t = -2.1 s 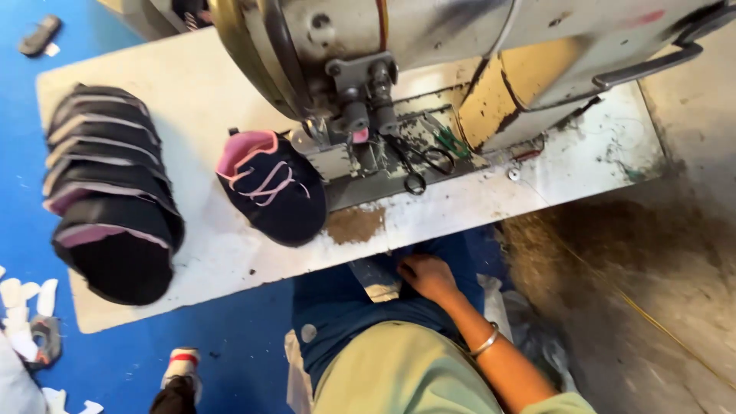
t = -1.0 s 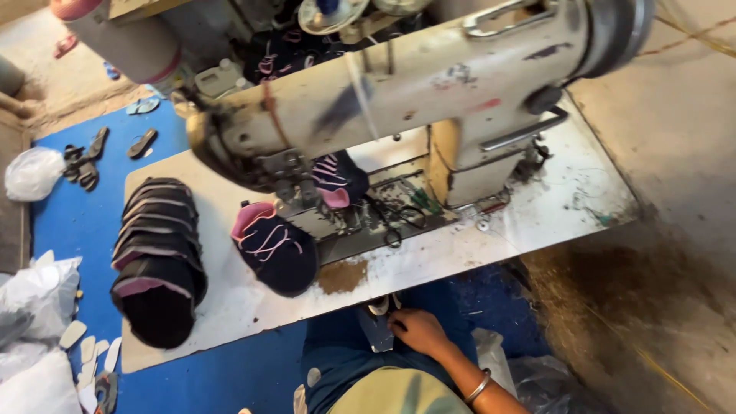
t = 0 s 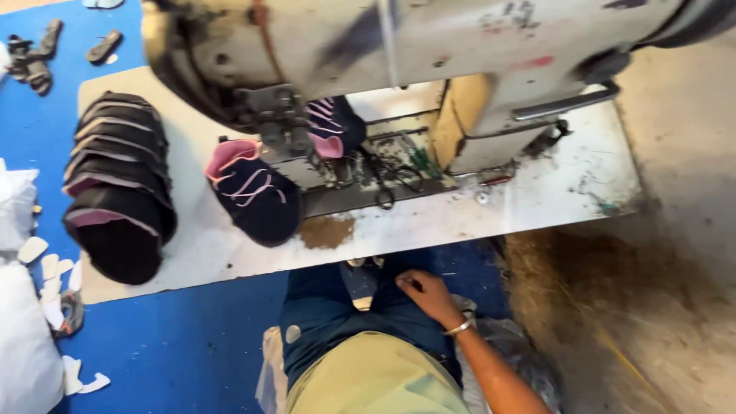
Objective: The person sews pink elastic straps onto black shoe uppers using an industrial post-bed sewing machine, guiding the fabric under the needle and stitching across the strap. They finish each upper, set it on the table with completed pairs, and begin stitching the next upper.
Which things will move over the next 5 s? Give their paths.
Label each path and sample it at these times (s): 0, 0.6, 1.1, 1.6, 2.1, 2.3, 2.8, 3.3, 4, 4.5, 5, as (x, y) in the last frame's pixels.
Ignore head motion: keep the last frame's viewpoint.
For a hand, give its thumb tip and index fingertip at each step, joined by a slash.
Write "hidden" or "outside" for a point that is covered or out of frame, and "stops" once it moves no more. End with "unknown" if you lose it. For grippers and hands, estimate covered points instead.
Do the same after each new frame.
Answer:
black shoe upper with pink laces: (255, 193) (255, 193) (255, 193) (255, 193) (255, 193) (255, 193) (294, 222) (320, 264) (308, 288) (314, 295) (317, 296)
left hand: (200, 402)/(216, 402) (233, 286)/(241, 292) (247, 292)/(253, 282) (278, 300)/(280, 294) (335, 313)/(333, 305) (328, 282)/(327, 269) (271, 217)/(263, 188) (304, 278)/(300, 255) (270, 296)/(269, 269) (278, 297)/(277, 270) (292, 300)/(289, 279)
right hand: (400, 285)/(399, 279) (393, 288)/(397, 282) (363, 293)/(369, 290) (290, 298)/(288, 288) (338, 311)/(334, 298) (379, 309)/(380, 306) (372, 287)/(375, 281) (331, 259)/(338, 238) (520, 190)/(525, 191) (484, 209)/(483, 206) (349, 283)/(342, 265)

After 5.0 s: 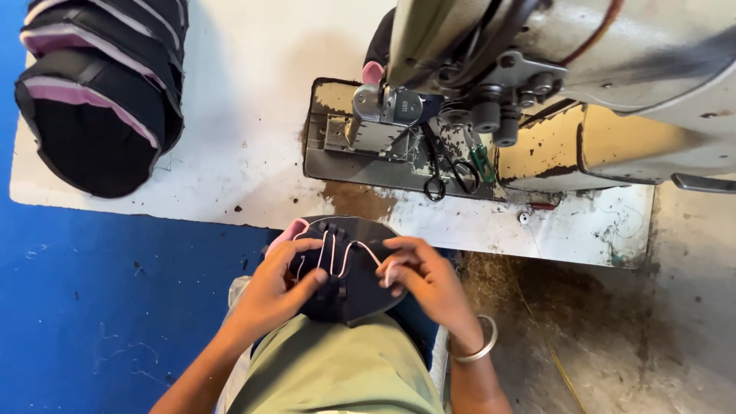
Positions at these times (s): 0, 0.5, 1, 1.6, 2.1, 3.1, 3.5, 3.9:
black shoe upper with pink laces: (339, 267) (338, 271) (336, 261) (339, 258) (343, 254) (351, 262) (349, 276) (352, 277)
left hand: (316, 267)/(318, 244) (339, 304)/(322, 248) (338, 298)/(314, 246) (341, 289)/(312, 242) (324, 268)/(315, 235) (332, 285)/(330, 247) (342, 267)/(332, 247) (340, 268)/(330, 251)
right hand: (393, 269)/(387, 246) (366, 292)/(365, 282) (358, 290)/(362, 281) (369, 279)/(375, 276) (360, 292)/(355, 270) (389, 250)/(385, 245) (376, 265)/(379, 259) (372, 268)/(374, 262)

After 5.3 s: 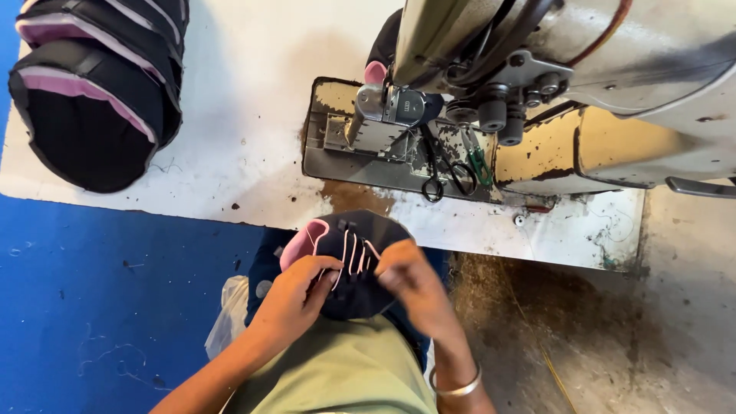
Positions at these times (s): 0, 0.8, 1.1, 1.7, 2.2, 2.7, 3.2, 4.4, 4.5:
black shoe upper with pink laces: (351, 262) (348, 267) (343, 264) (352, 276) stops
left hand: (333, 279)/(339, 265) (337, 314)/(338, 267) (321, 284)/(337, 258) (330, 296)/(335, 242) (335, 269)/(349, 241) (333, 273)/(349, 252) (337, 288)/(352, 248) (341, 273)/(339, 266) (339, 270)/(336, 269)
right hand: (381, 274)/(383, 271) (352, 309)/(351, 297) (352, 312)/(340, 296) (440, 213)/(436, 216) (364, 262)/(361, 259) (357, 267)/(362, 256) (371, 263)/(375, 261) (355, 272)/(381, 268) (354, 274)/(373, 265)

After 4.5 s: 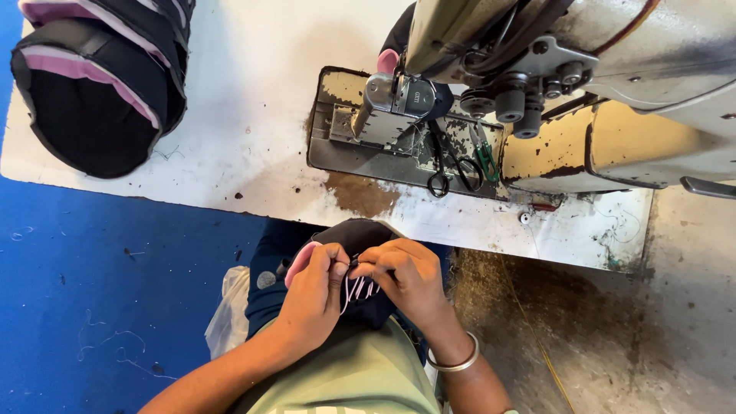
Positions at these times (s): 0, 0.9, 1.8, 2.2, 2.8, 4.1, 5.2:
black shoe upper with pink laces: (354, 274) (360, 265) (364, 285) (370, 296) (391, 191) (396, 153) (391, 144)
left hand: (342, 264)/(340, 263) (351, 272)/(346, 227) (362, 254)/(360, 234) (368, 277)/(378, 249) (381, 149)/(379, 102) (389, 81)/(389, 71) (377, 77)/(380, 69)
right hand: (357, 268)/(378, 260) (395, 241)/(390, 239) (381, 256)/(376, 244) (387, 269)/(377, 245) (408, 146)/(435, 130) (513, 97)/(546, 101) (628, 165)/(686, 180)

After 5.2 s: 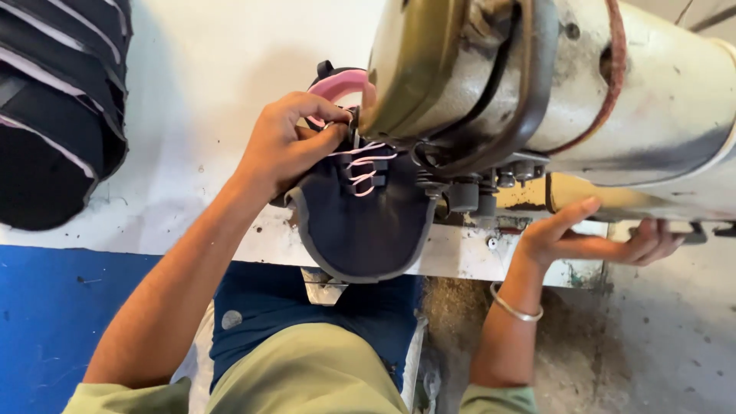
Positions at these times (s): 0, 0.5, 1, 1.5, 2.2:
black shoe upper with pink laces: (360, 187) (360, 186) (355, 182) (342, 196) (329, 197)
black scissors: (427, 209) (427, 209) (427, 209) (418, 226) (436, 214)
left hand: (339, 127)/(341, 117) (337, 124)/(338, 115) (333, 77)/(323, 81) (396, 76)/(409, 59) outside
right hand: (597, 200)/(652, 218) (601, 198)/(651, 213) (509, 211)/(526, 206) (402, 233)/(417, 226) (410, 195)/(417, 210)

